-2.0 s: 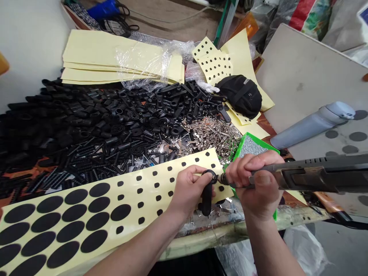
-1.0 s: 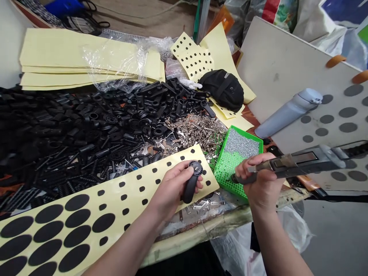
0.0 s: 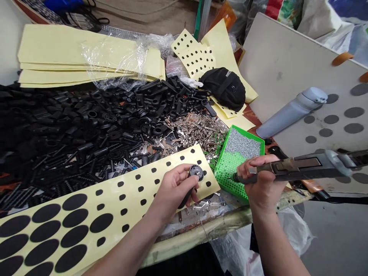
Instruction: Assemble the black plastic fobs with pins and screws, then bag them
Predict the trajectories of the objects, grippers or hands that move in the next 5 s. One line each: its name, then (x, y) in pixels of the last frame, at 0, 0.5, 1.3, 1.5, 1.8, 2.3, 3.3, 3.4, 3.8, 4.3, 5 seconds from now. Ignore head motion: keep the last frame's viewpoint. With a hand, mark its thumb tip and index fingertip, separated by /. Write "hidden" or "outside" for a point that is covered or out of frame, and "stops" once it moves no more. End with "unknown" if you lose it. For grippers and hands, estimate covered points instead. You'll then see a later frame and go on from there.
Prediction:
grey electric screwdriver: (293, 169) (302, 170) (270, 170) (269, 172) (265, 171) (265, 172) (280, 162) (279, 159) (264, 156) (269, 150) (269, 153)
black plastic fob with handle: (192, 180) (196, 178) (194, 180) (193, 179) (193, 180) (194, 179) (191, 175) (187, 174) (184, 173) (183, 164) (181, 164)
left hand: (202, 177)/(200, 172) (203, 181)/(200, 172) (201, 182)/(202, 176) (200, 182)/(202, 177) (199, 182)/(202, 177) (199, 184)/(202, 178) (195, 175)/(195, 155) (192, 173)/(195, 155) (192, 170)/(196, 158) (200, 180)/(199, 164) (196, 173)/(196, 172)
right hand: (265, 175)/(257, 166) (278, 180)/(262, 166) unknown

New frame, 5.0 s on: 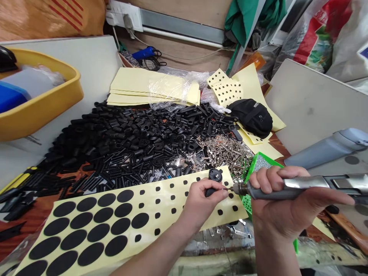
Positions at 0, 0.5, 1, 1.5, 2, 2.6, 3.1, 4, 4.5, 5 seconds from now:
grey electric screwdriver: (313, 186) (307, 189) (309, 188) (309, 195) (306, 194) (314, 188) (294, 179) (294, 177) (340, 194) (273, 205)
black plastic fob with handle: (213, 181) (215, 183) (216, 184) (216, 185) (216, 185) (218, 187) (221, 190) (217, 193) (220, 189) (210, 212)
left hand: (228, 192)/(227, 191) (226, 194)/(229, 195) (227, 195)/(228, 197) (227, 195)/(229, 196) (226, 196)/(229, 196) (227, 198)/(230, 201) (229, 204)/(233, 206) (211, 208)/(223, 213) (219, 202)/(230, 207) (209, 242)/(217, 259)
right hand: outside/(285, 176) (347, 211)/(275, 180) outside/(283, 180) (367, 223)/(281, 184) (358, 223)/(277, 186) outside/(286, 179) (325, 197)/(269, 173) (267, 171)/(260, 176) (332, 201)/(291, 176) (253, 220)/(272, 211)

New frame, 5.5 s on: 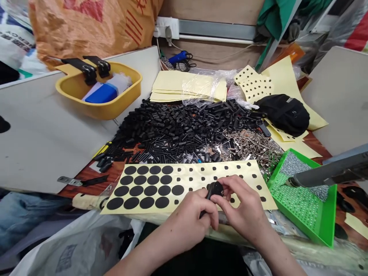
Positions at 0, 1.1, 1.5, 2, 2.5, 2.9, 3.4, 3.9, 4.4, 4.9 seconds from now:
black plastic fob with handle: (213, 192) (204, 185) (201, 185) (206, 181) (204, 182) (194, 178) (186, 185) (188, 191) (165, 183) (154, 168)
left hand: (207, 217)/(218, 234) (205, 211)/(206, 225) (210, 206)/(211, 222) (208, 190)/(207, 166) (207, 191)/(208, 171) (194, 170)/(200, 164) (180, 168)/(189, 171) (188, 178)/(190, 177) (164, 173)/(170, 165) (159, 161)/(164, 156)
right hand: (217, 193)/(218, 185) (214, 196)/(212, 177) (208, 183)/(207, 177) (216, 187)/(212, 176) (215, 186)/(210, 177) (199, 171)/(197, 169) (215, 145)/(214, 149) (221, 162)/(219, 158) (202, 172)/(200, 172) (179, 182)/(178, 185)

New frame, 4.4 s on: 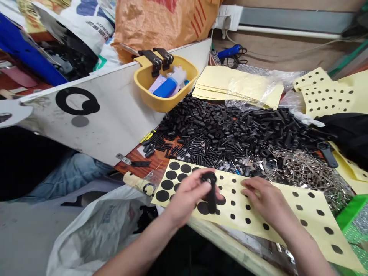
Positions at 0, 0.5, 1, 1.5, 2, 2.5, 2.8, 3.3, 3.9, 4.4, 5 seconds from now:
black plastic fob with handle: (210, 191) (199, 171) (202, 168) (207, 178) (197, 175) (210, 176) (207, 173) (236, 201) stops
black round adhesive pad: (207, 196) (207, 196) (207, 196) (207, 196) (207, 196) (207, 196) (208, 196) (267, 201) (247, 200) (241, 199) (240, 199)
left hand: (214, 183)/(214, 172) (206, 166)/(208, 159) (207, 160)/(206, 159) (208, 181)/(215, 175) (201, 167)/(204, 163) (216, 169)/(218, 169) (214, 164)/(213, 163) (249, 201)/(242, 185) (244, 209)/(242, 191) (245, 210)/(242, 193) (244, 210)/(244, 196)
right hand: (243, 187)/(239, 185) (214, 188)/(213, 191) (214, 187)/(213, 190) (214, 187)/(214, 190) (212, 192)/(210, 195) (212, 194)/(210, 196) (220, 196)/(220, 201) (284, 205)/(293, 181) (259, 204)/(263, 192) (253, 202)/(259, 193) (252, 202)/(259, 194)

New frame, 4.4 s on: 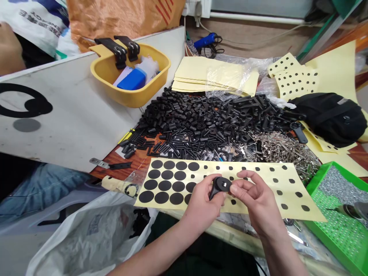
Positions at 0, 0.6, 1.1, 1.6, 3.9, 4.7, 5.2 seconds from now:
right hand: (231, 184)/(238, 176) (231, 185)/(238, 177) (229, 184)/(238, 177) (227, 185)/(236, 177) (237, 194)/(241, 202) (224, 156)/(223, 161) (255, 146)/(253, 146)

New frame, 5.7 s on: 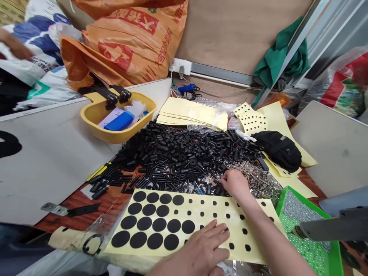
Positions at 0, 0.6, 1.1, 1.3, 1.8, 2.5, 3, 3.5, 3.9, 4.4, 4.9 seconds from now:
flat metal pin: hidden hidden (245, 194) (253, 196) (250, 195) (256, 193) (253, 196) (251, 194) (242, 202) (234, 206) (230, 211)
black plastic slotted disc: hidden hidden hidden hidden hidden hidden hidden (230, 189) (224, 205) (217, 206) (220, 213)
left hand: (223, 272)/(227, 260) (224, 268)/(228, 250) (223, 180)/(229, 181) (227, 169)/(231, 170) (242, 159)/(240, 154) (228, 172)/(231, 174) (229, 183)/(230, 180) (229, 189)/(229, 187) (230, 207)/(217, 192) (221, 211)/(214, 198) (223, 217)/(218, 204)
right hand: (220, 177)/(223, 179) (242, 178)/(242, 170) (250, 190)/(249, 189) (257, 191)/(256, 191) (258, 192)/(251, 190) (259, 191)/(258, 189) (258, 191)/(256, 189) (255, 194)/(253, 190) (249, 205)/(248, 201) (243, 209)/(242, 204) (238, 210)/(235, 206)

